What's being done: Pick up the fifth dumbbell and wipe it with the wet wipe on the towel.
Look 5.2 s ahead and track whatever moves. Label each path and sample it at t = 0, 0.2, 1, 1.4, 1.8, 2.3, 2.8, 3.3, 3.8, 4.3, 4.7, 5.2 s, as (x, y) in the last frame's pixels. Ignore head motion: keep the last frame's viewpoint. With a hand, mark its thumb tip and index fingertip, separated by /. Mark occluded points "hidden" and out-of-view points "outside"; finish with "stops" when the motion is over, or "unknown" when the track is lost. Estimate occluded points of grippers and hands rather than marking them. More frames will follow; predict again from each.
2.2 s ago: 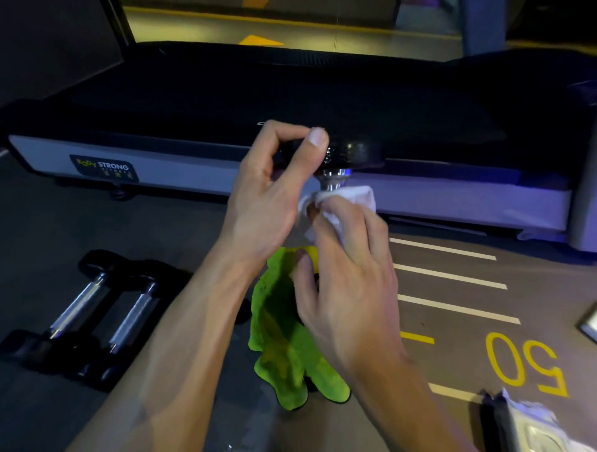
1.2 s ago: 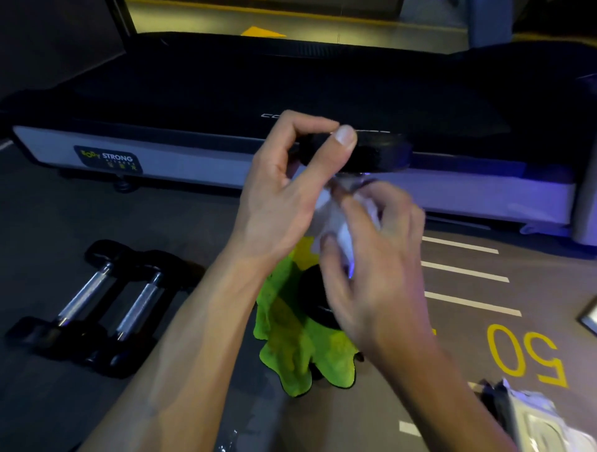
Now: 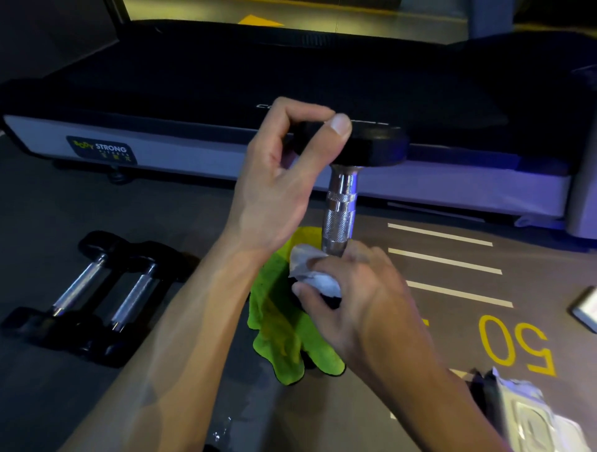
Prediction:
black dumbbell with chrome handle: (340, 212) (342, 216) (327, 211) (326, 207) (327, 202) stops
white wet wipe: (313, 270) (318, 279) (340, 262) (319, 255) (300, 252) (322, 246) (339, 172) (327, 190) (323, 226) (305, 227) (326, 174) (322, 184)
left hand: (337, 123)/(333, 128) (378, 139)/(333, 127) (336, 121)/(339, 127) (332, 119)/(338, 123) (335, 108)/(336, 116) (333, 110)/(336, 118) (336, 109)/(337, 117) (331, 108)/(334, 116) (330, 109)/(332, 116) (331, 105)/(334, 114) (338, 104)/(338, 116) (332, 103)/(335, 114)
right hand: (298, 285)/(298, 273) (300, 295)/(305, 285) (331, 271)/(337, 284) (317, 252)/(307, 257) (302, 260)/(296, 263) (320, 248)/(310, 249) (343, 209)/(326, 199) (327, 226)/(306, 219) (363, 204)/(337, 200) (337, 236)/(315, 206) (335, 191)/(328, 183) (346, 213)/(333, 179)

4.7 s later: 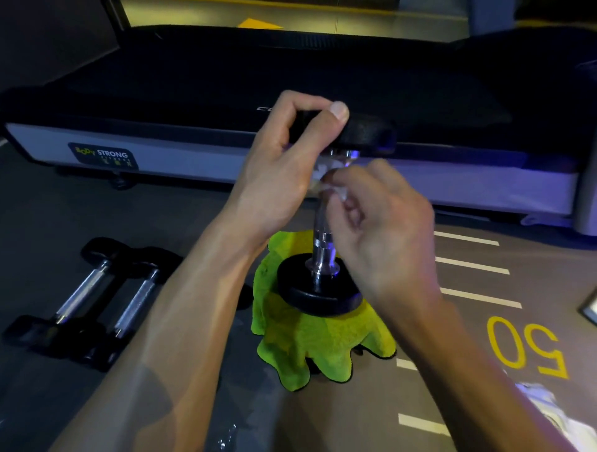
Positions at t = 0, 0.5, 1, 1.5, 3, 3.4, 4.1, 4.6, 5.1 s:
black dumbbell with chrome handle: (330, 205) (327, 204) (329, 207) (339, 209) (323, 217) (323, 214) (328, 213) stops
white wet wipe: (328, 177) (324, 187) (336, 183) (373, 177) (325, 209) (322, 201) (323, 212) (293, 258) (313, 273)
left hand: (340, 105)/(340, 117) (334, 104)/(337, 115) (340, 111)/(341, 121) (362, 113)/(359, 121) (319, 125)/(328, 121) (317, 119)/(326, 121) (319, 121)/(347, 118) (318, 116)/(345, 114) (308, 119)/(338, 121)
right hand: (338, 194)/(331, 186) (349, 216)/(335, 181) (319, 222)/(324, 176) (355, 201)/(355, 175) (336, 232)/(338, 213) (334, 208)/(337, 217) (343, 223)/(330, 211) (305, 268)/(282, 262) (329, 280)/(321, 279)

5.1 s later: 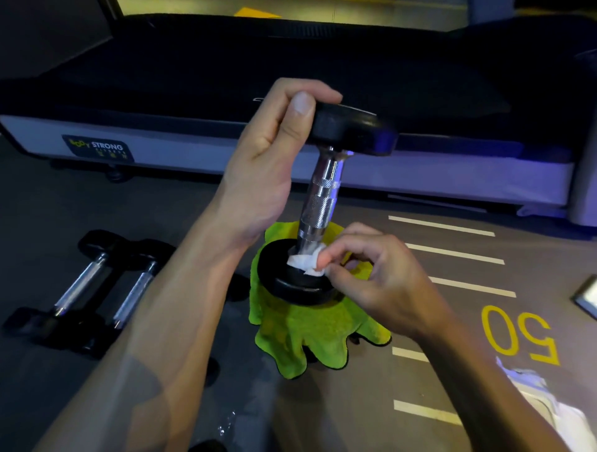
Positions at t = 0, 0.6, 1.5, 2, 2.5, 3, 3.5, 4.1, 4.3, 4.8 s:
black dumbbell with chrome handle: (321, 198) (315, 196) (299, 196) (293, 198) (295, 196) (294, 194) (296, 194) (308, 198) (313, 199) (314, 195)
white wet wipe: (308, 261) (313, 258) (294, 264) (292, 180) (298, 188) (304, 191) (319, 146) (307, 151) (320, 157) (338, 207)
left hand: (301, 105)/(332, 108) (288, 99)/(321, 101) (253, 102)/(283, 103) (248, 105)/(277, 102) (260, 103)/(285, 103) (253, 106)/(278, 103) (259, 103)/(283, 103) (287, 106)/(306, 103) (294, 106)/(313, 104) (294, 100)/(313, 99)
right hand: (324, 268)/(316, 267) (322, 256)/(322, 253) (303, 261)/(311, 264) (297, 195)/(301, 194) (305, 204)/(306, 197) (309, 206)/(309, 203) (314, 152)/(321, 145) (318, 160)/(316, 155) (299, 193)/(301, 167) (340, 181)/(341, 189)

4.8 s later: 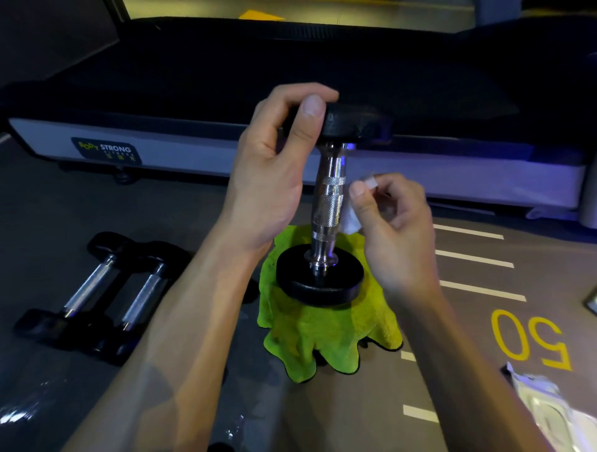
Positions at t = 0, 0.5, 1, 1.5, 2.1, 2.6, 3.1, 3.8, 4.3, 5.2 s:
black dumbbell with chrome handle: (329, 199) (330, 198) (330, 197) (326, 196) (307, 203) (315, 206) (314, 206) (309, 203) (312, 205) (312, 210)
white wet wipe: (353, 211) (377, 176) (369, 184) (334, 167) (310, 179) (316, 169) (315, 188) (292, 176) (301, 191) (298, 239)
left hand: (312, 104)/(330, 103) (316, 103)/(337, 101) (318, 101)/(339, 98) (312, 100)/(333, 97) (266, 112)/(292, 110) (280, 114)/(306, 112) (284, 115)/(306, 112) (273, 116)/(294, 113) (289, 114)/(305, 109) (276, 125)/(295, 112)
right hand: (355, 185)/(356, 193) (390, 171)/(391, 197) (377, 207)/(386, 160) (340, 160)/(364, 149) (309, 163)/(286, 155) (295, 159)/(300, 162) (321, 147)/(286, 165) (308, 165)/(293, 177) (323, 168)/(300, 194) (324, 181)/(298, 210)

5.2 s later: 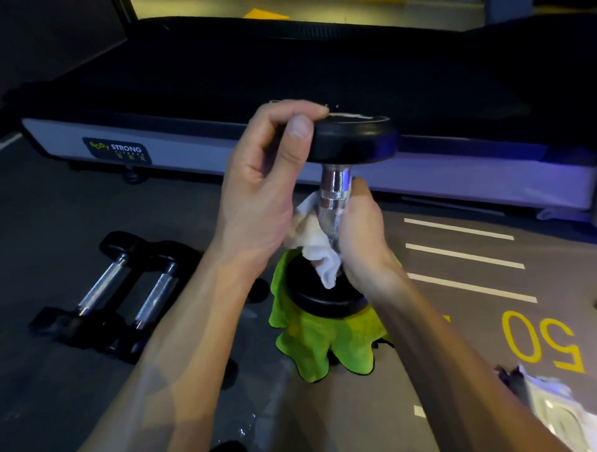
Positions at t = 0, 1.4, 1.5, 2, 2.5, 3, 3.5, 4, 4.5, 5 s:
black dumbbell with chrome handle: (334, 212) (358, 212) (355, 211) (348, 212) (353, 210) (361, 216) (356, 212) (351, 208) (352, 205) (345, 206)
white wet wipe: (315, 240) (347, 250) (343, 250) (366, 270) (358, 300) (291, 298) (421, 203) (354, 170) (350, 233) (359, 252)
left hand: (300, 127)/(320, 115) (373, 125)/(359, 117) (371, 123)/(356, 116) (364, 124)/(352, 114) (371, 122)/(360, 113) (373, 135)/(363, 122) (367, 127)/(359, 117) (358, 120)/(350, 117) (350, 110)/(346, 108) (345, 197)/(349, 223)
right hand: (342, 183)/(315, 211) (346, 282)/(334, 269) (337, 274)/(327, 266) (359, 268)/(357, 271) (367, 325)/(345, 280) (303, 287)/(305, 292) (431, 180)/(391, 193) (358, 176)/(335, 181) (349, 258)/(343, 254) (361, 264)/(342, 259)

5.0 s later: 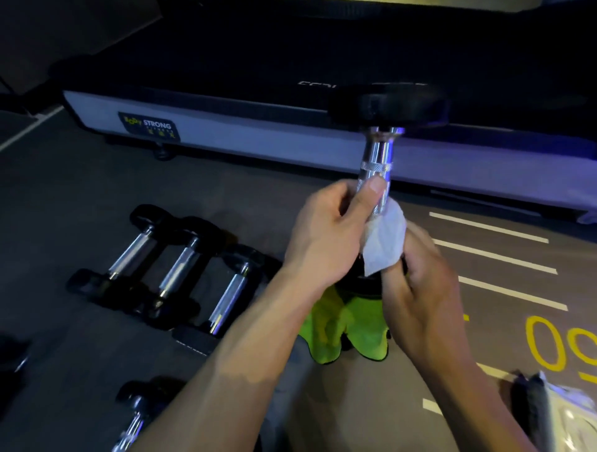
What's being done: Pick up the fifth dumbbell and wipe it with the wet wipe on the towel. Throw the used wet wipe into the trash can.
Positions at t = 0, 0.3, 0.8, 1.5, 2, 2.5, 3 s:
black dumbbell with chrome handle: (374, 188) (285, 212) (63, 387) (53, 427) stops
white wet wipe: (383, 238) (339, 264) (158, 395) (133, 368) (106, 398) outside outside
left hand: (374, 179)/(376, 208) (279, 199)/(309, 227) (81, 370)/(52, 411) (78, 362)/(82, 351) (104, 401)/(95, 397) outside outside
right hand: (385, 249)/(366, 243) (343, 274)/(321, 241) (169, 385)/(154, 375) (147, 370)/(119, 358) (115, 382)/(118, 376) (22, 331)/outside outside

